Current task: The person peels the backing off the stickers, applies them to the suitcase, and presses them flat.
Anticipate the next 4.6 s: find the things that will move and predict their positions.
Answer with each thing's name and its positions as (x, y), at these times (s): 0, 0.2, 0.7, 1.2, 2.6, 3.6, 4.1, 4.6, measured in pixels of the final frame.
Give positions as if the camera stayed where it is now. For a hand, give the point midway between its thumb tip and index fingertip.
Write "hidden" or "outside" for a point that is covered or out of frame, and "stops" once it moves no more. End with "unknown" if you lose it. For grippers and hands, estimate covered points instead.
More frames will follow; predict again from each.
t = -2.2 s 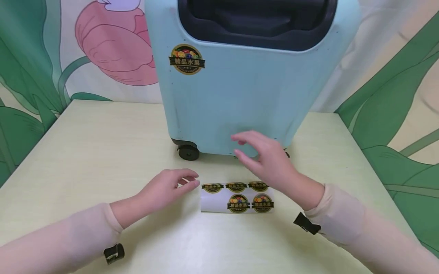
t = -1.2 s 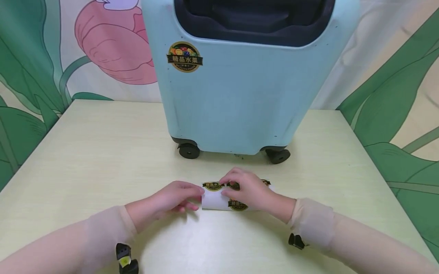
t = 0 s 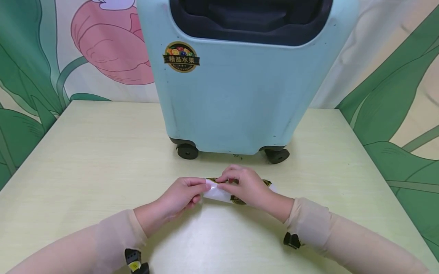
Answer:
round black and gold fruit sticker: (214, 180) (214, 180) (215, 180) (216, 179) (224, 164) (227, 160) (228, 150) (227, 148)
left hand: (212, 183) (212, 183) (212, 183) (212, 184) (207, 185) (221, 161) (218, 156) (217, 153)
right hand: (218, 182) (218, 182) (218, 182) (221, 178) (232, 160) (233, 163) (235, 159) (240, 148)

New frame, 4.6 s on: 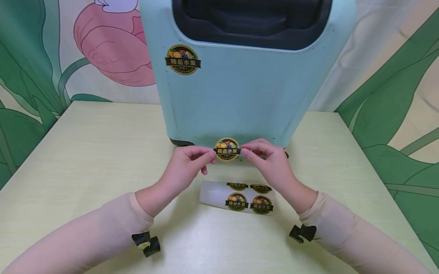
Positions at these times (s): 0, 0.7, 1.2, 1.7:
round black and gold fruit sticker: (227, 149) (229, 142) (237, 128) (236, 111)
left hand: (217, 154) (217, 147) (202, 124) (189, 78)
right hand: (240, 150) (241, 147) (250, 135) (252, 119)

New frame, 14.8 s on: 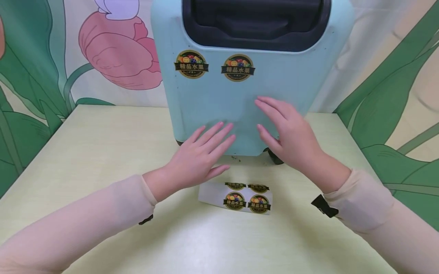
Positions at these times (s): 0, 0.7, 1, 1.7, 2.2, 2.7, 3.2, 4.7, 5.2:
white sticker backing sheet: (235, 196) (235, 196) (235, 196) (232, 194) (231, 189) (230, 176) (225, 171) (224, 180) (227, 185)
round black and gold fruit sticker: (235, 201) (235, 201) (235, 201) (234, 201) (235, 192) (233, 178) (232, 175) (235, 177) (236, 174)
left hand: (231, 151) (219, 165) (216, 170) (205, 184) (216, 199) (225, 183) (229, 177) stops
right hand: (254, 116) (248, 156) (246, 170) (237, 192) (238, 186) (237, 175) (231, 180) (231, 177) (233, 176)

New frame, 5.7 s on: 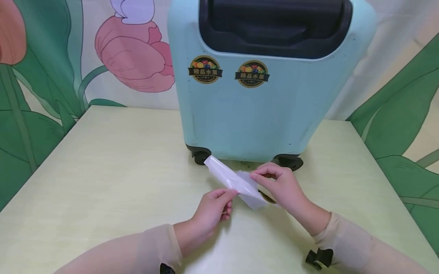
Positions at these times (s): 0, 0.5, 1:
white sticker backing sheet: (237, 185) (239, 190) (245, 206)

